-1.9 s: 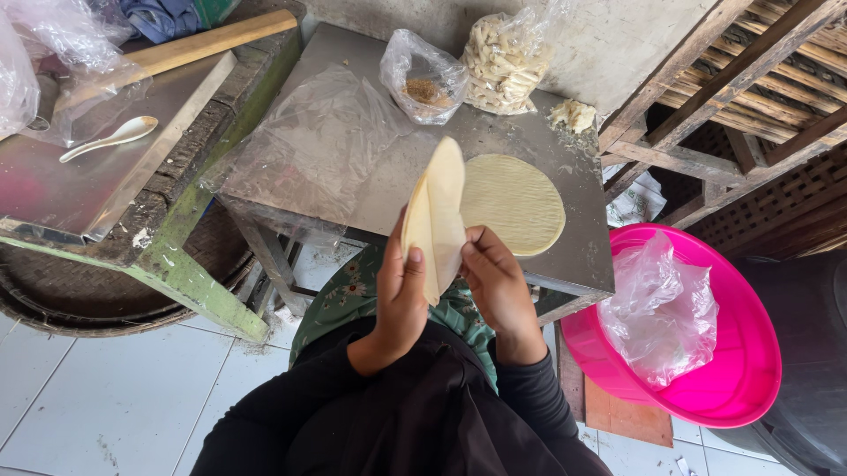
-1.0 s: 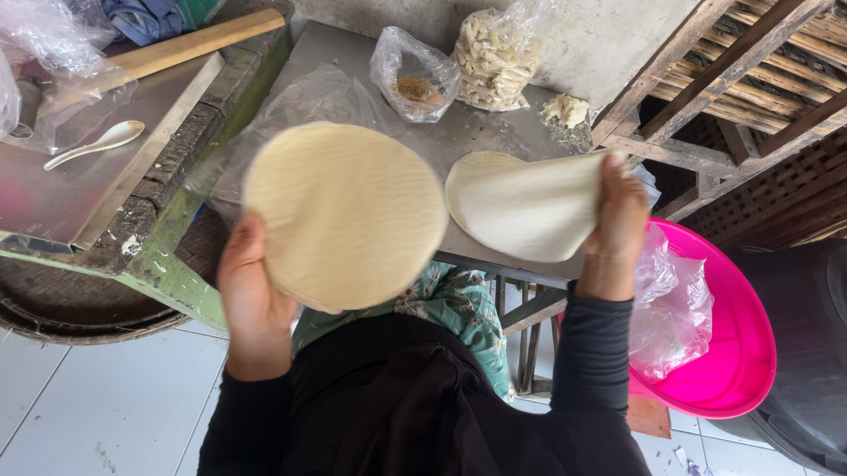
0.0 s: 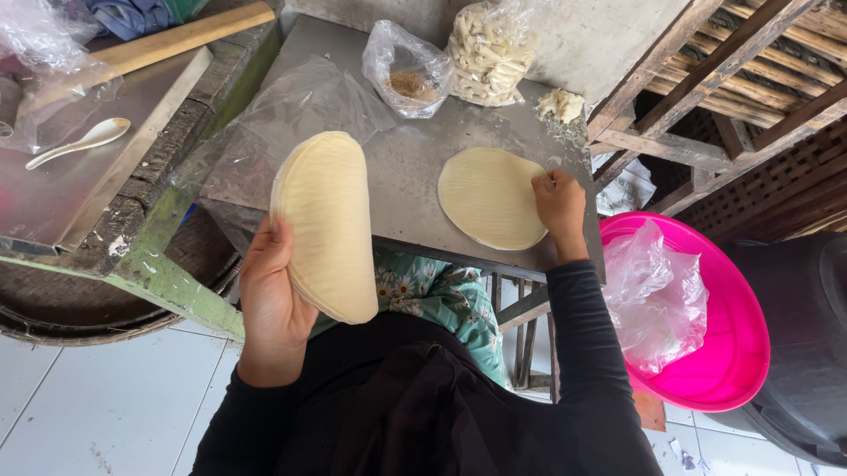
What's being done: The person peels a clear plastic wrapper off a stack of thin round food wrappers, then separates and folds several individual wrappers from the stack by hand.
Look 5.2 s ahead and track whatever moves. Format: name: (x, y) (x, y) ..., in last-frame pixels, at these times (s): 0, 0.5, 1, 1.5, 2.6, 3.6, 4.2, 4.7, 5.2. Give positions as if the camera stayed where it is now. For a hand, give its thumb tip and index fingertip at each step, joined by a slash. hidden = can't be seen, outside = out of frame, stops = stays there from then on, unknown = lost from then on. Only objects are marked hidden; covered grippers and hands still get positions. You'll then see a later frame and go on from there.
stack of thin round food wrappers: (327, 225) (380, 232) (423, 225) (430, 212) (429, 213) (364, 197) (353, 214) (372, 220) (387, 223)
thin round food wrapper: hidden hidden hidden hidden hidden (589, 176) (482, 165) (498, 199) (509, 204)
left hand: (275, 219)/(301, 195) (335, 218)/(360, 199) (395, 217)/(406, 184) (380, 247)/(420, 190) (412, 246)/(416, 206) (285, 207)/(304, 177) (301, 210)/(319, 178) (322, 210)/(337, 181) (346, 214)/(359, 181)
right hand: (537, 178)/(544, 179) (539, 184)/(551, 185) (494, 204)/(505, 189) (426, 272)/(436, 226) (431, 247)/(440, 223) (665, 120)/(646, 124) (544, 129)/(533, 132) (538, 188)/(550, 182) (530, 190)/(552, 170)

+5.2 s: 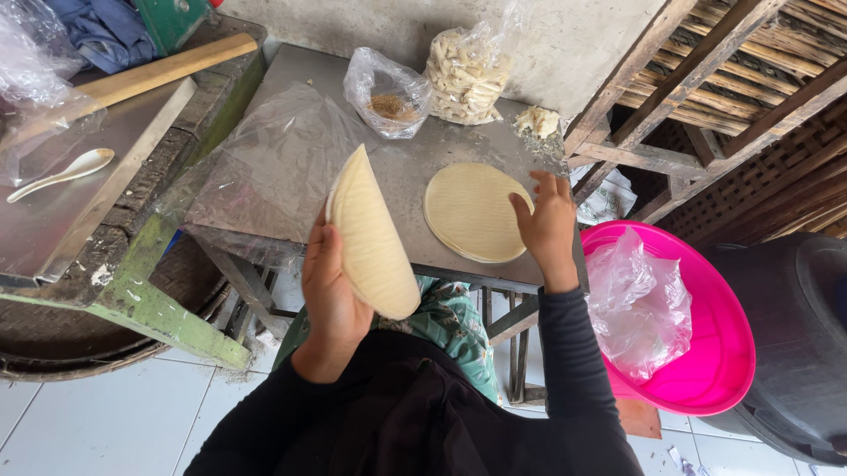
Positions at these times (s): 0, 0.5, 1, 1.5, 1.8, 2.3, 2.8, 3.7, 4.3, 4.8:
stack of thin round food wrappers: (369, 235) (412, 232) (408, 222) (411, 226) (412, 226) (411, 222) (409, 249) (299, 236) (307, 236) (325, 237)
thin round food wrapper: hidden hidden hidden hidden (434, 227) (441, 219) (444, 241) (603, 209) (470, 205) (480, 210)
left hand: (328, 229)/(341, 196) (388, 243)/(398, 209) (402, 249)/(406, 212) (401, 250)/(406, 212) (416, 254)/(409, 213) (420, 258)/(416, 216) (394, 247)/(398, 207) (266, 230)/(271, 194) (278, 227)/(280, 189) (294, 227)/(295, 188)
right hand: (510, 197)/(530, 178) (406, 278)/(419, 241) (412, 287)/(419, 254) (421, 277)/(424, 267) (439, 257)/(440, 254) (449, 250)/(441, 250) (461, 236)/(436, 228) (630, 178)/(618, 162) (518, 178)/(517, 179) (521, 197)/(534, 189)

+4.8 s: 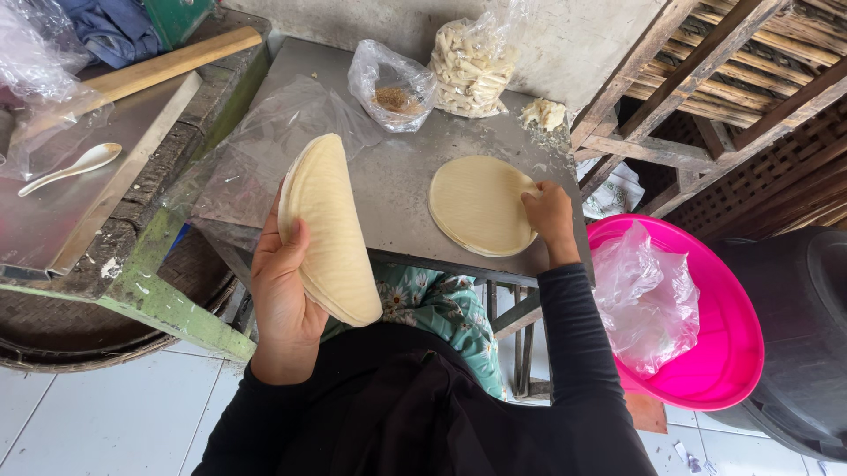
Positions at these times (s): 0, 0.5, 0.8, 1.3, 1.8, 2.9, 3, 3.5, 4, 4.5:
stack of thin round food wrappers: (328, 231) (331, 234) (327, 235) (329, 237) (351, 190) (386, 201) (386, 201) (390, 211) (373, 225) (290, 217)
thin round food wrapper: hidden hidden hidden hidden hidden hidden hidden (423, 228) (478, 216) (607, 186)
left hand: (297, 221)/(298, 182) (301, 224)/(300, 185) (296, 227)/(295, 188) (300, 229)/(297, 188) (332, 192)/(314, 146) (369, 229)/(371, 186) (371, 229)/(373, 185) (394, 232)/(379, 191) (316, 205)/(322, 166) (244, 202)/(248, 169)
right hand: (524, 193)/(537, 185) (465, 216)/(468, 204) (448, 222)/(451, 220) (445, 223)/(448, 223) (452, 213)/(454, 204) (411, 250)/(410, 240) (411, 249)/(411, 241) (444, 213)/(438, 216) (538, 178)/(524, 190) (648, 148)/(623, 145)

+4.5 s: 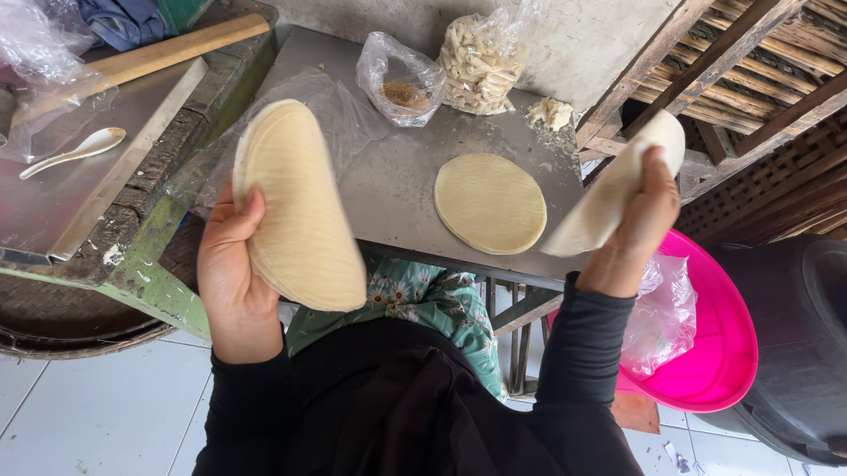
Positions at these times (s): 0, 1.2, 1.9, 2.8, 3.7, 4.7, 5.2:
stack of thin round food wrappers: (298, 209) (339, 209) (423, 192) (404, 199) (424, 205) (423, 212) (434, 213)
thin round food wrapper: (615, 188) (485, 202) (492, 203) stops
left hand: (253, 193)/(257, 160) (319, 199)/(309, 152) (405, 208)/(403, 167) (389, 212)/(389, 169) (416, 221)/(417, 178) (439, 239)/(437, 211) (450, 244)/(443, 213)
right hand: (657, 151)/(632, 147) (529, 189)/(539, 192) (434, 240)/(443, 219) (423, 252)/(423, 239) (427, 263)/(430, 238) (450, 256)/(453, 228) (470, 254)/(464, 231)

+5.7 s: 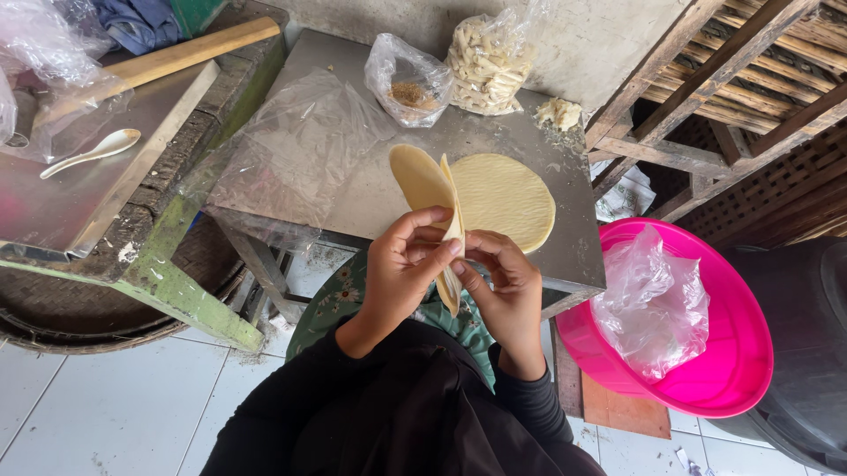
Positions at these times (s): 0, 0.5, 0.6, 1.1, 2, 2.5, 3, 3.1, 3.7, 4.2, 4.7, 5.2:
stack of thin round food wrappers: (437, 212) (436, 212) (436, 212) (437, 219) (437, 221) (449, 224) (431, 225) (428, 219) (382, 208) (325, 203) (331, 208) (359, 211)
thin round food wrapper: hidden hidden hidden hidden hidden hidden (454, 218) (447, 219) (476, 221) (616, 198) (493, 157) (495, 203)
left hand: (454, 246)/(447, 213) (449, 243)/(445, 213) (449, 244)/(445, 214) (460, 251)/(448, 220) (470, 258)/(455, 223) (466, 258)/(447, 216) (453, 260)/(429, 213) (450, 255)/(431, 210) (337, 213)/(352, 190) (279, 198)/(295, 182) (287, 202)/(307, 185) (316, 206)/(335, 194)
right hand: (456, 267)/(464, 238) (454, 271)/(462, 240) (458, 268)/(464, 240) (476, 264)/(479, 253) (480, 263)/(488, 265) (477, 265)/(482, 255) (455, 257)/(448, 250) (447, 258)/(441, 252) (525, 215)/(508, 200) (672, 144)/(647, 135) (551, 125)/(542, 125) (537, 193)/(550, 187)

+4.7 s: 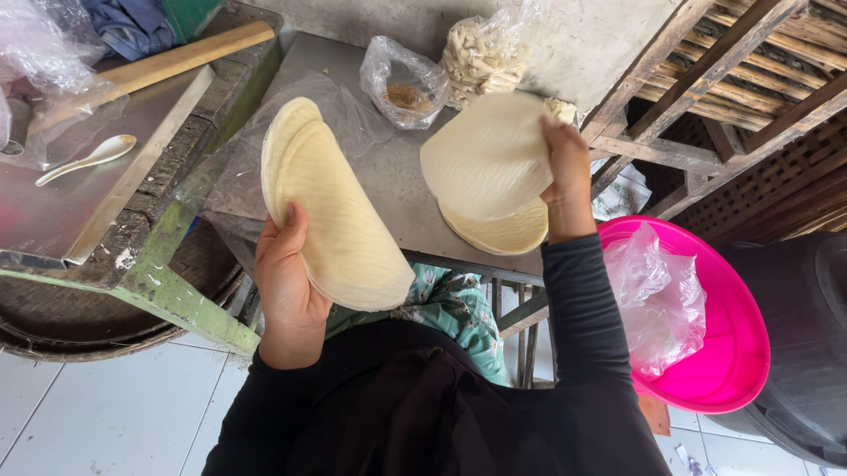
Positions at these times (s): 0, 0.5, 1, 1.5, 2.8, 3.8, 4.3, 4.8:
stack of thin round food wrappers: (331, 209) (358, 211) (369, 216) (378, 211) (439, 222) (373, 210) (325, 206) (344, 217)
thin round food wrapper: (490, 156) (492, 202) stops
thin round food wrapper: hidden hidden hidden hidden hidden (533, 195) (635, 225) (479, 199)
left hand: (287, 203)/(306, 186) (315, 207)/(334, 194) (333, 209)/(350, 194) (350, 208)/(366, 193) (427, 250)/(427, 217) (331, 215)/(326, 179) (289, 213)/(276, 173) (294, 212)/(283, 175)
right hand: (546, 124)/(538, 124) (533, 192)/(546, 186) (530, 197)/(548, 187) (505, 201)/(525, 180) (438, 274)/(442, 253) (605, 221)/(593, 201) (685, 199)/(660, 175) (537, 180)/(537, 164)

